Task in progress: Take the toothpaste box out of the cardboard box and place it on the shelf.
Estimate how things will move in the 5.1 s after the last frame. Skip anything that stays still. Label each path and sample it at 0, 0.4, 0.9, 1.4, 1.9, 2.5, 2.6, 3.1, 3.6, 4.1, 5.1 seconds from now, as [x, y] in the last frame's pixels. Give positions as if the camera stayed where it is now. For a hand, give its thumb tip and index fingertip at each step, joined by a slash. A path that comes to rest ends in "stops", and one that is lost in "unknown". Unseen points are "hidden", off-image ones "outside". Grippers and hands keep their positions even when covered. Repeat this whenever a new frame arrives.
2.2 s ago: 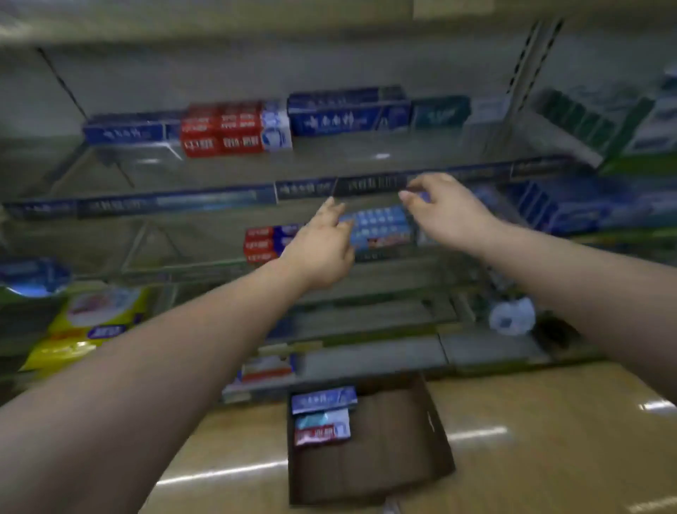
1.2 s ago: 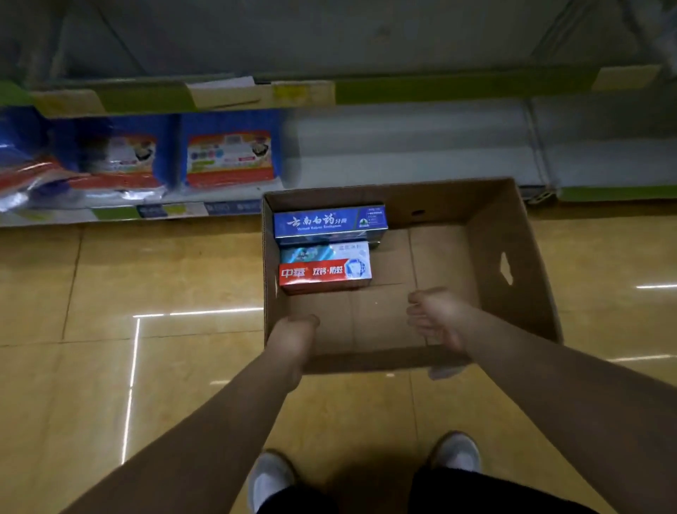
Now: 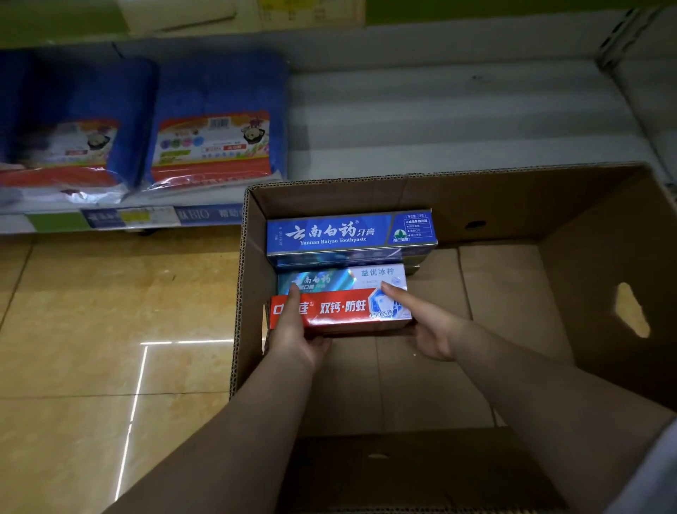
red toothpaste box: [341, 308] [346, 312] [460, 298] hidden hidden hidden hidden hidden hidden hidden hidden
pair of red toothpaste boxes: [343, 326] [350, 331] [441, 319] outside hidden hidden hidden hidden hidden hidden hidden
left hand: [308, 282]/[311, 307] [301, 281]/[317, 307] [399, 272]/[387, 291] outside/[565, 26] unknown
right hand: [375, 289]/[372, 303] [384, 305]/[382, 306] [494, 293]/[481, 290] outside unknown

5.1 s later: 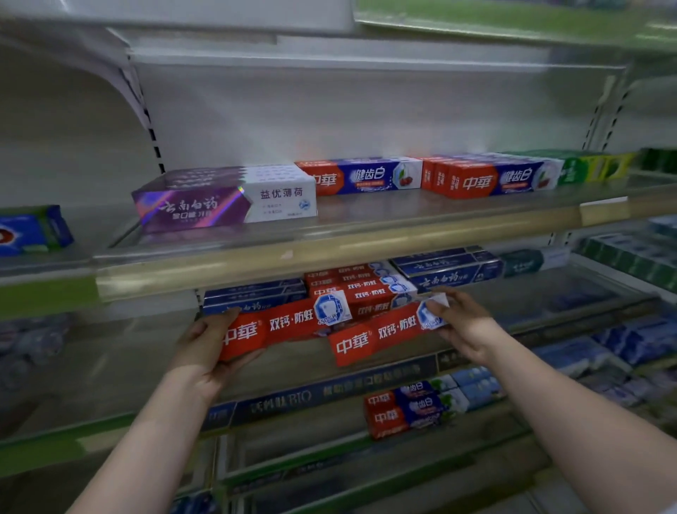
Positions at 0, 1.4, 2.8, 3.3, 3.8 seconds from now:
red toothpaste box: [389, 330] [368, 323] [368, 323] [370, 310] [370, 310]
pair of red toothpaste boxes: [286, 323] [257, 311] [265, 309] [331, 315] [386, 326]
left hand: [243, 307]/[236, 314] [206, 298]/[209, 317] [213, 301]/[219, 312] [281, 301]/[281, 305] [342, 312]/[337, 302]
right hand: [425, 301]/[430, 293] [401, 301]/[415, 289] [387, 317]/[369, 292] [399, 271]/[390, 274] [425, 342]/[412, 315]

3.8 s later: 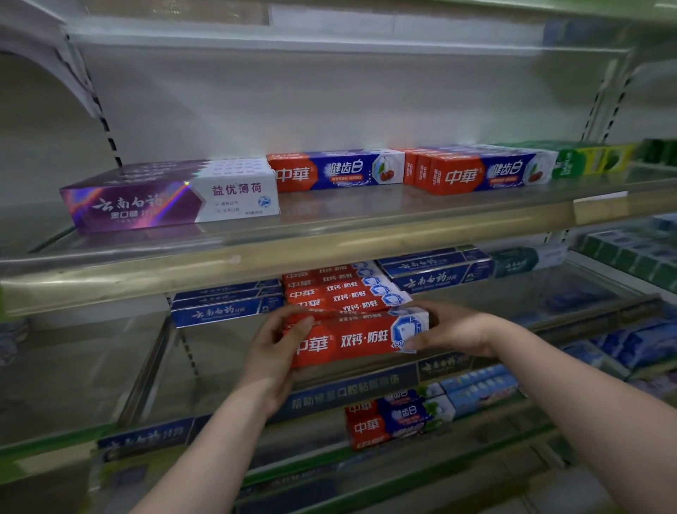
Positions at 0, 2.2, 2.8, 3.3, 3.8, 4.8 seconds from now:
pair of red toothpaste boxes: [358, 335] [358, 349] [367, 353] stops
left hand: [312, 318]/[308, 306] [283, 318]/[290, 316] outside outside outside outside
right hand: [403, 351]/[391, 319] [409, 299]/[404, 299] outside outside outside outside

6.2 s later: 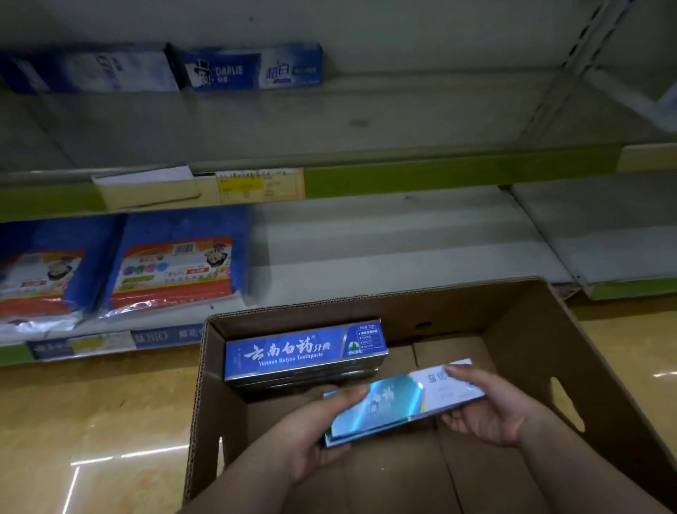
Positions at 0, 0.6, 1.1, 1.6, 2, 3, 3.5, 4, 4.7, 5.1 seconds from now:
shiny teal and white toothpaste box: [404, 400] [526, 293] hidden hidden hidden hidden hidden hidden hidden hidden
shiny teal and white toothpaste box: [402, 422] outside hidden hidden hidden hidden hidden hidden hidden hidden
left hand: [374, 394]/[361, 398] [458, 297]/[425, 282] unknown
right hand: [451, 387]/[429, 382] [608, 280]/[569, 281] unknown

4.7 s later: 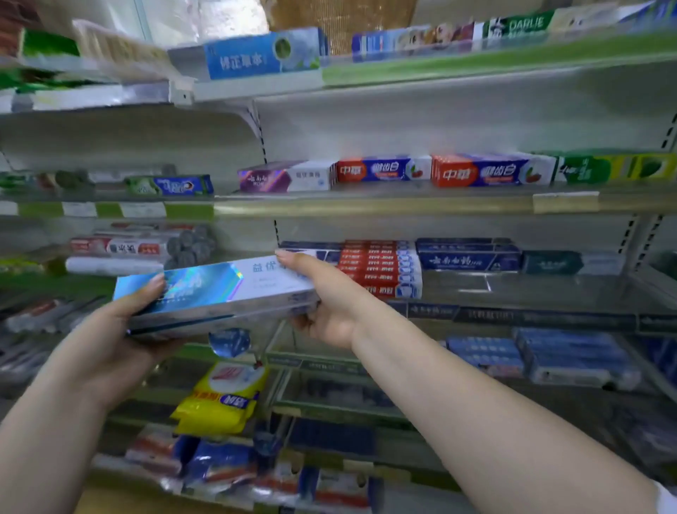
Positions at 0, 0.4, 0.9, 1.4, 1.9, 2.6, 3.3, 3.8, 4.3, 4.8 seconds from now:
shiny teal and white toothpaste box: [215, 286] [241, 351] [350, 374] [410, 403] [415, 399] [380, 378] [379, 359] [409, 312] [381, 347] [440, 332]
shiny teal and white toothpaste box: [222, 320] [245, 383] [352, 406] [413, 436] [415, 430] [374, 409] [335, 386] [302, 338] [363, 381] [429, 369]
left hand: [165, 283]/[186, 271] [192, 359]/[210, 340] [312, 363]/[318, 357] [370, 384]/[374, 380] [376, 410]/[358, 374] [328, 404]/[318, 363] [294, 382]/[285, 352] [267, 348]/[256, 334] [316, 368]/[314, 342] [394, 398]/[394, 334]
right hand: [270, 257]/[277, 275] [289, 323]/[293, 338] [405, 357]/[398, 367] [469, 388]/[464, 402] [472, 384]/[458, 392] [433, 369]/[420, 368] [423, 361]/[412, 352] [462, 316]/[451, 315] [435, 336]/[425, 332] [497, 327]/[487, 335]

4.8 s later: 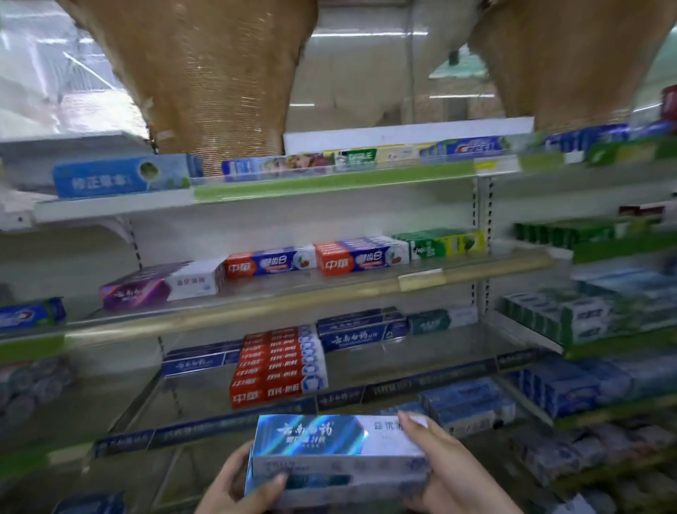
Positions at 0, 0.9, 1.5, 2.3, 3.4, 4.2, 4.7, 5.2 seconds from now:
shiny teal and white toothpaste box: [341, 441] [377, 438] [359, 446] [332, 448] outside outside [23, 312] [126, 280]
shiny teal and white toothpaste box: [336, 489] [373, 482] [355, 494] [327, 495] outside outside [15, 364] [127, 325]
left hand: outside/[297, 456] [332, 495]/[321, 432] outside/[307, 444] [278, 505]/[271, 451] outside outside outside [2, 292]/[44, 291]
right hand: [391, 416]/[385, 423] [431, 412]/[422, 417] [413, 418]/[404, 423] [384, 419]/[375, 424] [174, 465]/[168, 476] [72, 357]/[74, 363] [121, 267]/[122, 274] [193, 240]/[197, 250]

